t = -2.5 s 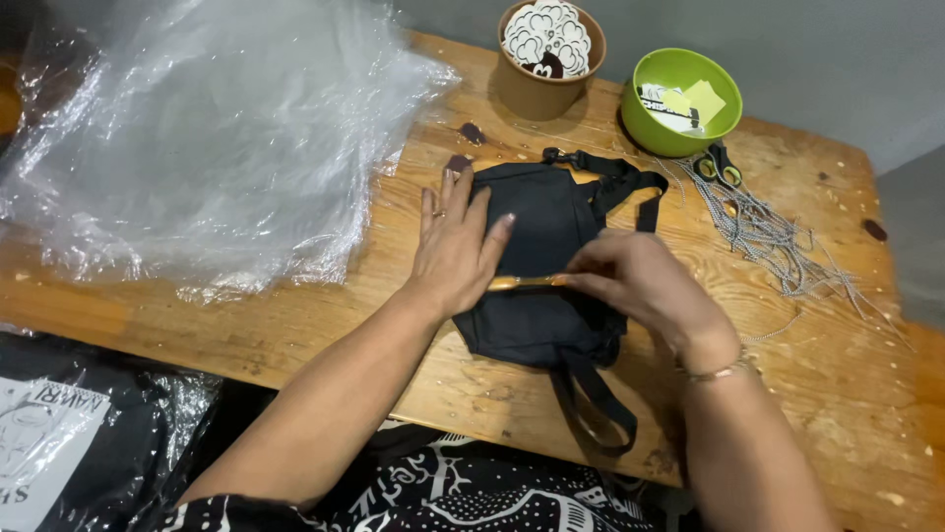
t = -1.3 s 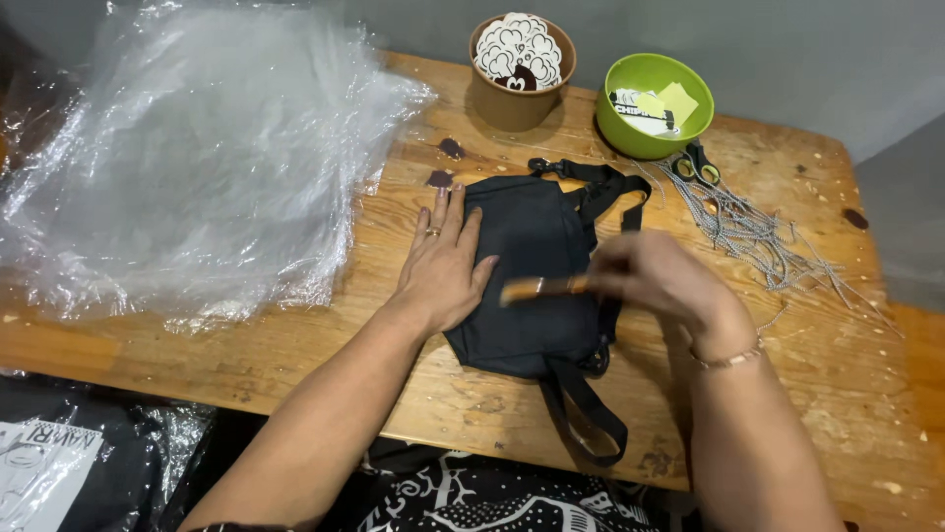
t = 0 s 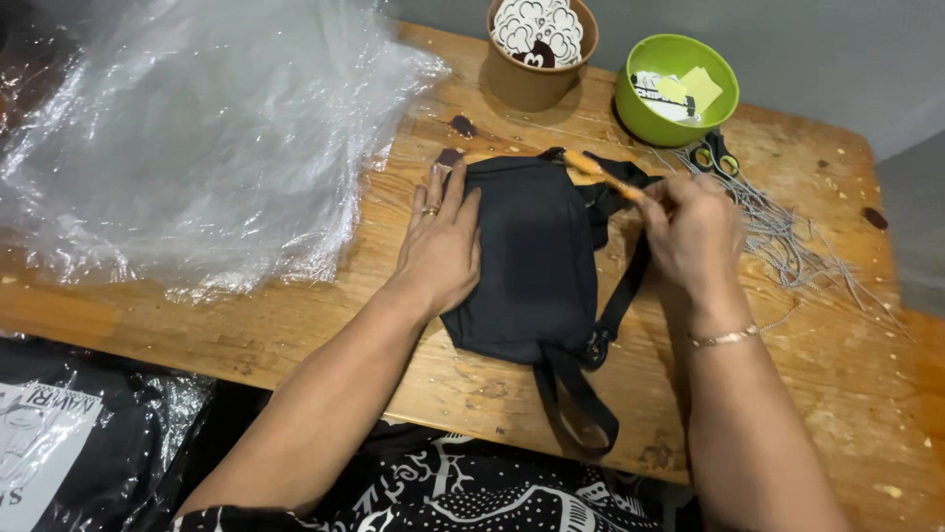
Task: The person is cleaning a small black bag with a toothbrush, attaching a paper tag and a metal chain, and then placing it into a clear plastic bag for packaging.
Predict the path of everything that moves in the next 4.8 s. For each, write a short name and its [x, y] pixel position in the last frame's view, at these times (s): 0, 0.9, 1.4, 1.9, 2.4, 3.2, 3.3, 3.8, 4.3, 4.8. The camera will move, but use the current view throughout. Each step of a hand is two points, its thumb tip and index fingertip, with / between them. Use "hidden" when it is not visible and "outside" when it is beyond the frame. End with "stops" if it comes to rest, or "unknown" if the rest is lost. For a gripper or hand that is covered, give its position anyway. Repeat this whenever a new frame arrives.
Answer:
small black bag with strap: [520, 260] [519, 256] [519, 257] [520, 280] [522, 282] [533, 277] [531, 275] [523, 260] [509, 250] [500, 241]
orange toothbrush: [638, 197] [591, 259] [642, 177] [539, 274] [555, 207] [585, 208] [585, 200] [626, 208] [707, 198] [769, 266]
left hand: [478, 232]/[477, 191] [501, 228]/[484, 200] [508, 242]/[485, 202] [515, 322]/[448, 168] [522, 314]/[453, 187] [532, 299]/[485, 201] [529, 297]/[483, 202] [504, 273]/[496, 213] [479, 255]/[491, 216] [602, 269]/[538, 251]
right hand: [639, 204]/[649, 203] [594, 263]/[598, 256] [650, 182]/[656, 185] [552, 281]/[548, 273] [577, 219]/[577, 217] [617, 213]/[615, 211] [611, 206]/[615, 204] [657, 218]/[657, 216] [727, 206]/[724, 211] [754, 277]/[774, 262]

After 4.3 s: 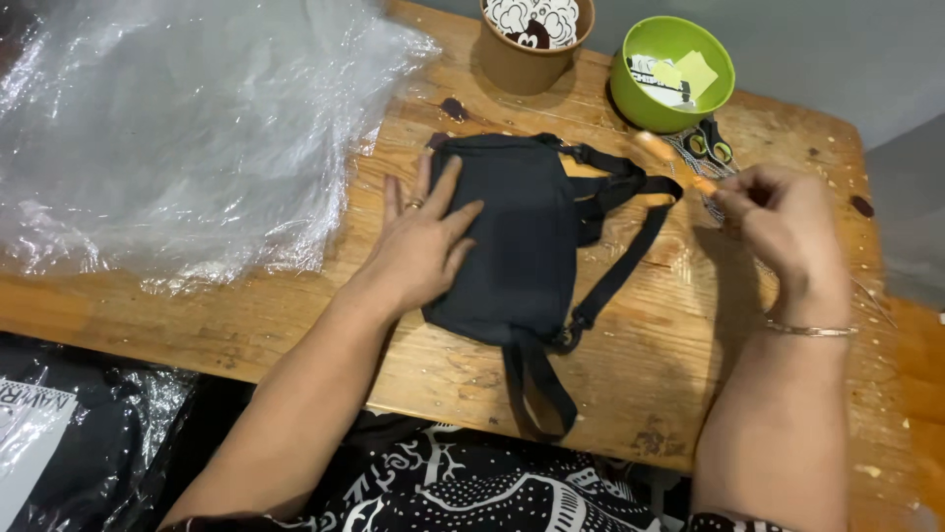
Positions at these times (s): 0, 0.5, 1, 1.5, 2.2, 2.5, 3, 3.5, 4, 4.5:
small black bag with strap: [499, 239] [490, 231] [480, 226] [465, 218] [461, 207] [461, 205] [469, 207] [477, 211] [498, 216] [499, 219]
orange toothbrush: [709, 188] [764, 256] [744, 258] stops
left hand: [469, 245]/[481, 205] [594, 259]/[529, 240] [551, 251]/[531, 242] [518, 219]/[511, 223] [520, 233]/[509, 234] [521, 234]/[510, 233] [551, 240]/[543, 234] [557, 301]/[548, 288] [601, 288]/[598, 192] [541, 168]/[547, 169]
right hand: [718, 195]/[715, 200] [742, 265]/[762, 250] [734, 187]/[711, 193] [630, 216]/[626, 200] [587, 231]/[602, 195] [629, 209]/[631, 190] [724, 152]/[708, 138] [758, 150]/[758, 127] [679, 192]/[657, 183] [646, 213]/[639, 244]

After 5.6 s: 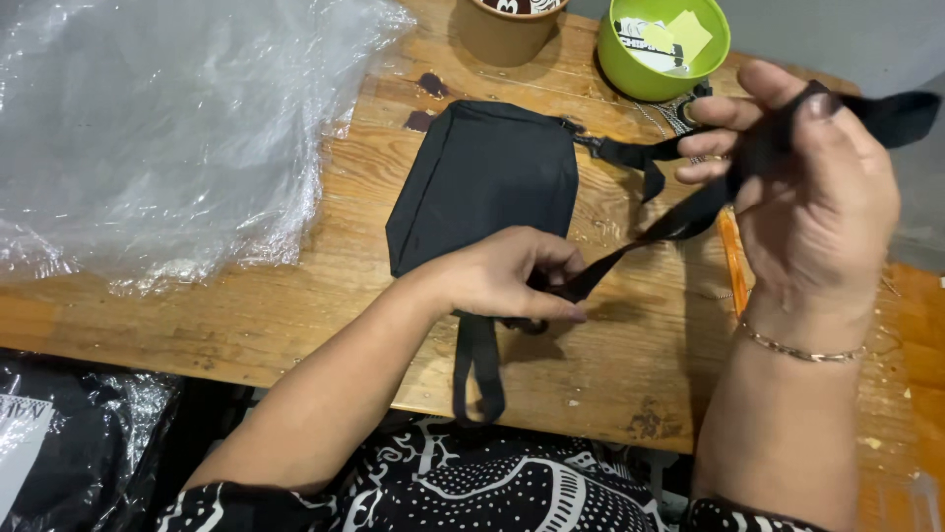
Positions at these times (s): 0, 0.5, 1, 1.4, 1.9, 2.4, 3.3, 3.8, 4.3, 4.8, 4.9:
small black bag with strap: [483, 204] [483, 207] [485, 200] [487, 207] [501, 214] [497, 214] [554, 224] [548, 225] [591, 69] [499, 157] [493, 155]
left hand: [584, 319]/[560, 299] [581, 270]/[590, 261] [575, 307]/[574, 308] [582, 291]/[607, 270] [563, 77]/[565, 77] [635, 200]/[659, 196] [435, 47]/[424, 96] [543, 238]/[518, 199] [592, 299]/[607, 281] [646, 315]/[616, 276] [669, 304]/[652, 203]
right hand: [801, 103]/[743, 72] [671, 121]/[607, 199] [673, 125]/[649, 145] [772, 151]/[712, 177] [521, 368]/[561, 363] [601, 166]/[626, 141] [668, 141]/[677, 117] [603, 211]/[642, 168] [697, 121]/[727, 145] [637, 217]/[605, 193] [683, 168]/[656, 150]

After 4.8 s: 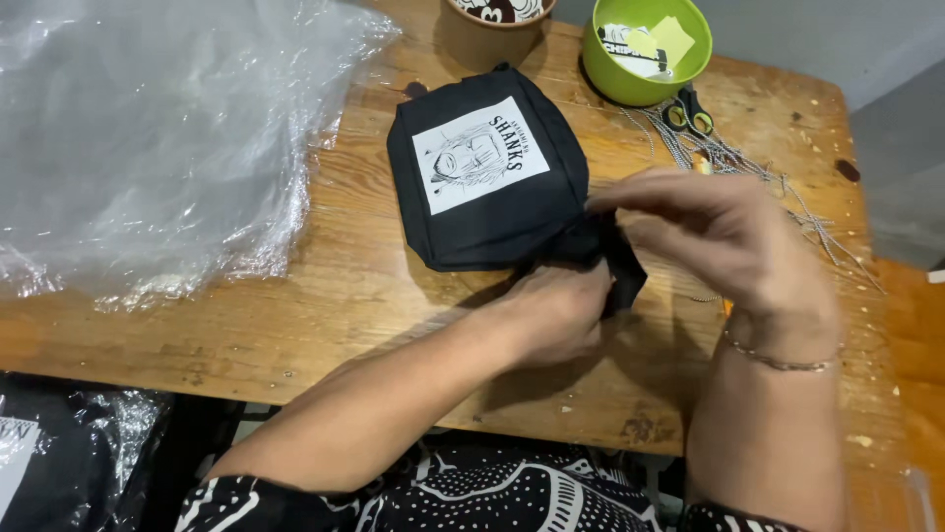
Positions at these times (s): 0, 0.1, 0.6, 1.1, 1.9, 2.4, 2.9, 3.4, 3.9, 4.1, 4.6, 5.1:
small black bag with strap: [487, 167] [480, 166] [440, 178] [438, 179] [428, 191] [432, 195] [455, 205] [432, 208] [433, 216] [434, 209] [422, 169] [436, 159]
left hand: [636, 322]/[607, 283] [657, 311]/[640, 210] [661, 325]/[648, 237] [552, 217]/[513, 163] [505, 223]/[492, 211] [520, 243]/[515, 225] [578, 298]/[571, 239] [539, 328]/[541, 282] [554, 295]/[550, 276] [535, 284]/[526, 265] [546, 259]/[518, 289] [535, 250]/[499, 268]
right hand: [623, 226]/[592, 203] [668, 176]/[641, 159] [643, 228]/[598, 176] [660, 256]/[644, 232] [653, 196]/[643, 167] [572, 283]/[572, 276] [581, 252]/[576, 217] [651, 233]/[626, 223] [654, 203]/[654, 218] [684, 246]/[659, 198] [774, 140]/[790, 108] [819, 154]/[839, 114]

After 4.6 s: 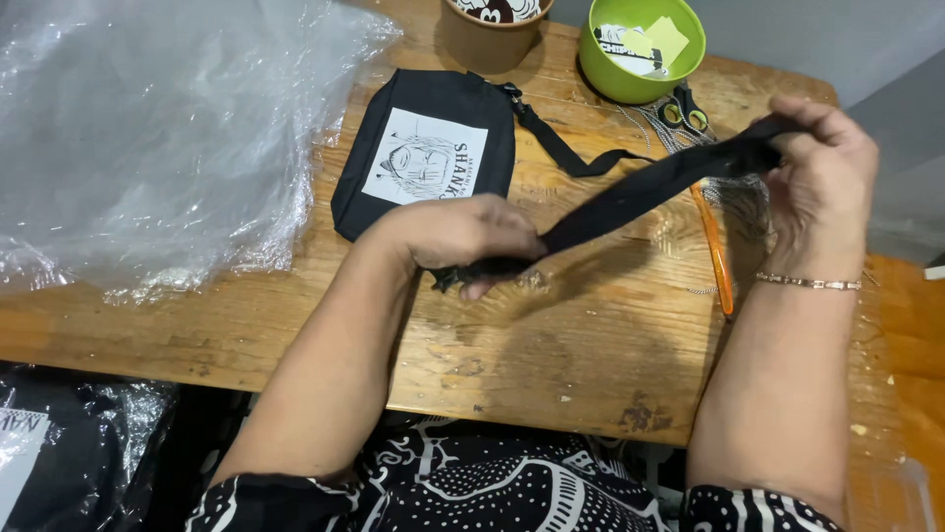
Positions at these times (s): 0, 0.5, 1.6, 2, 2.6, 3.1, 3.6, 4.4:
small black bag with strap: [424, 166] [437, 156] [446, 152] [455, 156] [463, 165] [461, 166] [455, 173] [461, 180]
left hand: [544, 252]/[518, 281] [534, 242]/[499, 259] [549, 239]/[543, 258] [555, 248]/[565, 242] [537, 251]/[568, 236] [544, 222]/[545, 223] [552, 266]/[535, 267] [624, 299]/[641, 219]
right hand: [767, 137]/[782, 106] [812, 151]/[830, 112] [929, 115]/[927, 90] [646, 189]/[656, 180] [598, 212]/[592, 197] [621, 177]/[619, 216] [697, 179]/[699, 197] [704, 179]/[701, 223]

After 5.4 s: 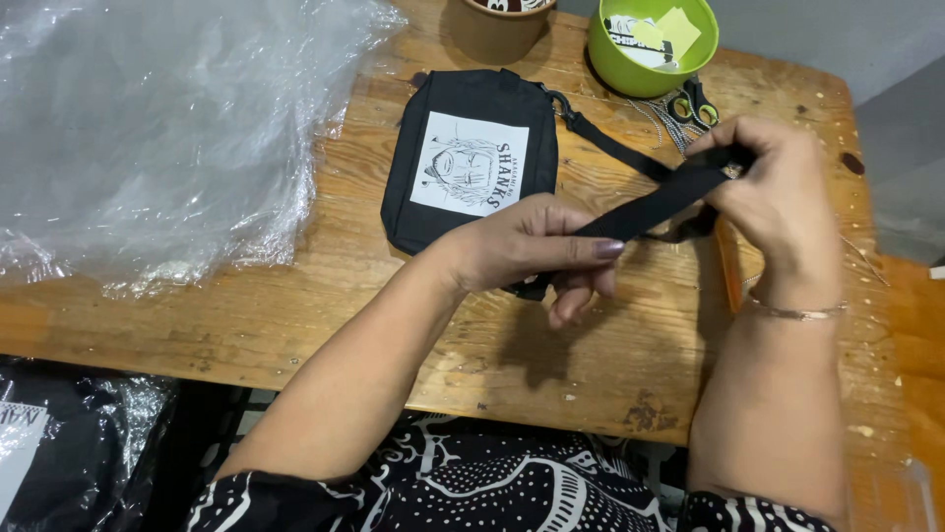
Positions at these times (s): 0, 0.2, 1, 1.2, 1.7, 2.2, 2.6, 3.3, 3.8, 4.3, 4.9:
left hand: [609, 250]/[605, 294] [602, 249]/[630, 269] [583, 195]/[578, 195] [596, 200]/[587, 198] [588, 171]/[589, 190] [604, 197]/[603, 209] [589, 182]/[589, 196] [586, 197]/[577, 195] [580, 200]/[574, 195] [583, 212]/[579, 203] [582, 187]/[574, 202]
right hand: [678, 182]/[689, 153] [735, 136]/[748, 114] [721, 351]/[674, 260] [729, 403]/[645, 331] [672, 433]/[634, 400] [729, 92]/[741, 64] [644, 155]/[665, 151] [644, 198]/[629, 174] [613, 260]/[593, 166] [580, 244]/[581, 208] [575, 245]/[576, 219]

